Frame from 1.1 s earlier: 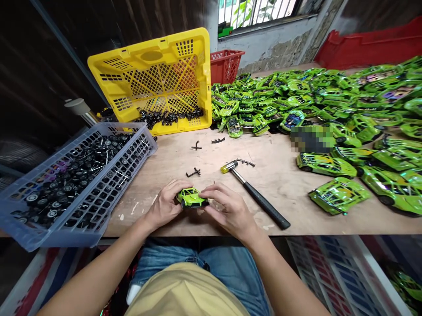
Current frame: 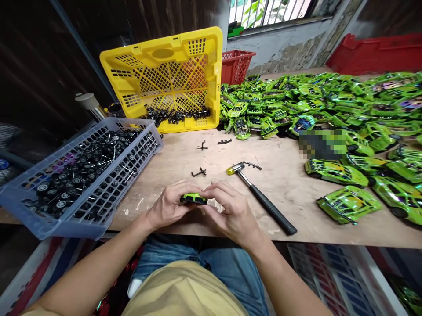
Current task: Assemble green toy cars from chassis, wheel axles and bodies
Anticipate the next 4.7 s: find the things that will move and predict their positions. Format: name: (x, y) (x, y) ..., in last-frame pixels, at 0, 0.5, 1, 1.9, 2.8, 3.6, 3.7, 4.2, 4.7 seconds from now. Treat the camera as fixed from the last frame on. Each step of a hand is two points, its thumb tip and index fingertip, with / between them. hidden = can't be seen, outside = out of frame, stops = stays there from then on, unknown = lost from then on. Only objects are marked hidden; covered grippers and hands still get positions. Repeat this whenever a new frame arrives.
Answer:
assembled green toy car: (193, 198) (192, 202) (192, 192) (189, 194) (188, 195) (197, 193) (197, 191) (193, 188) (192, 189)
yellow-tipped mallet: (260, 197) (260, 197) (242, 189) hidden (211, 194) (224, 184) (225, 185) (225, 195) (244, 198)
left hand: (199, 203)/(206, 195) (200, 197)/(200, 186) (183, 201)/(174, 200) (191, 197)/(185, 202) (193, 196)/(187, 202) (184, 196)/(186, 187) (184, 194)/(186, 182) (191, 189)/(188, 182) (188, 184)/(180, 187)
right hand: (204, 203)/(201, 199) (228, 191)/(235, 172) (242, 194)/(239, 197) unknown

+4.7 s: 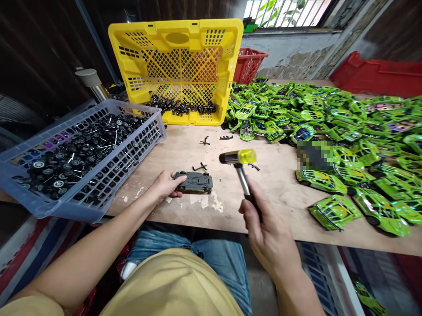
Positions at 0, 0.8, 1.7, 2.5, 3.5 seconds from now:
assembled green toy car: (193, 183) (195, 186) (198, 188) (277, 173) hidden
left hand: (190, 177)/(181, 180) (188, 182)/(180, 180) (196, 193)/(203, 180) (196, 183)/(202, 168) (192, 169)/(197, 165)
right hand: (243, 204)/(244, 178) (239, 199)/(238, 180) (204, 195)/(207, 181) (279, 186)/(291, 176) (241, 142)/(242, 143)

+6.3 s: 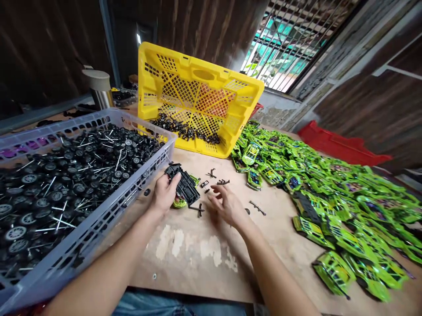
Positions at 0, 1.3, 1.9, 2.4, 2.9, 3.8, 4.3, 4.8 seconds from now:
black car chassis: (183, 183) (180, 182) (181, 182) (182, 181) (183, 187) (175, 182) (173, 184) (171, 185)
black wheel axles: hidden hidden hidden hidden hidden hidden (45, 184) (113, 124)
small black plastic clip: (207, 190) (192, 186) (194, 187) hidden hidden hidden hidden hidden
left hand: (182, 172)/(180, 178) (187, 181)/(184, 188) (187, 182)/(184, 180) (189, 184)/(186, 183) (193, 189)/(192, 182) (178, 173)/(181, 177) unknown
right hand: (209, 192)/(209, 187) (189, 188)/(191, 187) (193, 189)/(194, 185) (193, 189)/(193, 188) (196, 192)/(199, 177) (128, 143)/(126, 136) (39, 188)/(36, 185) (116, 130)/(128, 139)

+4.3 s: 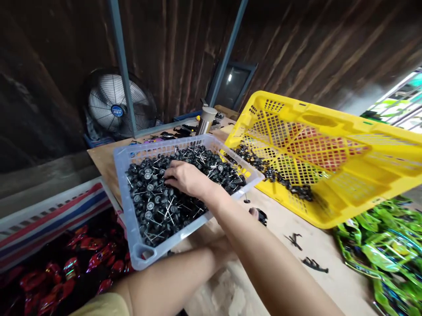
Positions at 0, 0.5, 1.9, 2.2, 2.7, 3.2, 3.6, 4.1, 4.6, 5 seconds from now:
green car body shell: hidden hidden (290, 252) (294, 270) (283, 263) (284, 264) (328, 286) (353, 288) (349, 292) (349, 292)
black car chassis: (253, 230) (253, 232) (253, 230) (257, 237) (265, 252) (269, 254) (303, 264) (323, 265) (321, 270) (322, 270)
black wheel axles: (168, 180) (236, 161) (253, 250) (259, 260) hidden hidden hidden hidden hidden hidden
right hand: (166, 181)/(164, 178) (242, 168)/(239, 174) (296, 258)/(287, 261) (289, 270)/(290, 257) (290, 263)/(284, 236) (281, 262)/(281, 236) (322, 281)/(322, 251) (344, 286)/(346, 258) (343, 288)/(342, 258) (342, 287)/(341, 257)

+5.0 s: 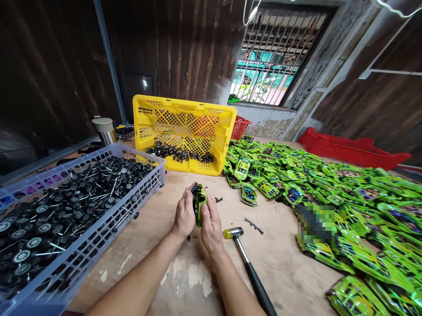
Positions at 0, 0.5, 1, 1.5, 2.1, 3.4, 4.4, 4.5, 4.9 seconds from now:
green car body shell: (200, 205) (198, 196) (204, 212) (206, 207) (210, 211) (213, 217) (204, 237) (202, 238) (200, 239)
black car chassis: (196, 203) (193, 195) (204, 193) hidden hidden hidden (205, 229) (203, 229) (201, 230)
left hand: (189, 189)/(197, 183) (199, 195)/(200, 186) (205, 199)/(207, 196) (211, 213)/(211, 207) (211, 212)/(213, 204) (215, 219)/(214, 220) (201, 234)/(202, 230) (201, 234)/(202, 232) (200, 238)/(203, 232)
right hand: (203, 205)/(203, 188) (197, 207)/(201, 189) (210, 200)/(210, 194) (204, 193)/(206, 195) (224, 183)/(214, 191) (226, 193)/(218, 208) (206, 239)/(206, 232) (205, 239)/(205, 232) (203, 241)/(203, 232)

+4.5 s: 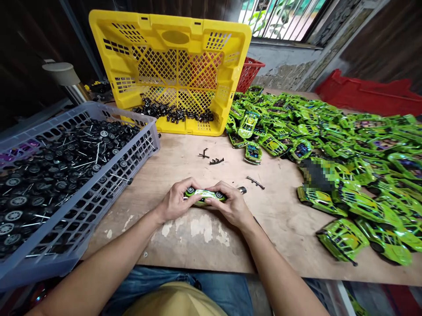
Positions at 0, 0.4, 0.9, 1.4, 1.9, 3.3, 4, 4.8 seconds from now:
yellow-tipped mallet: (256, 221) (256, 221) (256, 221) (256, 221) (256, 221) hidden (257, 224) (229, 207)
green car body shell: (202, 197) (201, 198) (199, 207) (199, 197) (197, 183) (200, 188) (187, 205) (187, 206)
black car chassis: (203, 190) (202, 190) (199, 193) (200, 204) (200, 192) (201, 196) (187, 196) (187, 196)
left hand: (202, 194)/(202, 192) (200, 197)/(204, 192) (194, 186)/(197, 177) (195, 201)/(200, 197) (203, 196)/(199, 181) (196, 195)/(201, 184) (187, 197)/(176, 199) (185, 193)/(178, 199)
right hand: (206, 198)/(206, 192) (204, 200)/(204, 192) (202, 208)/(202, 192) (204, 203)/(200, 196) (204, 195)/(213, 177) (203, 197)/(205, 182) (259, 225)/(260, 223) (231, 210)/(226, 192)

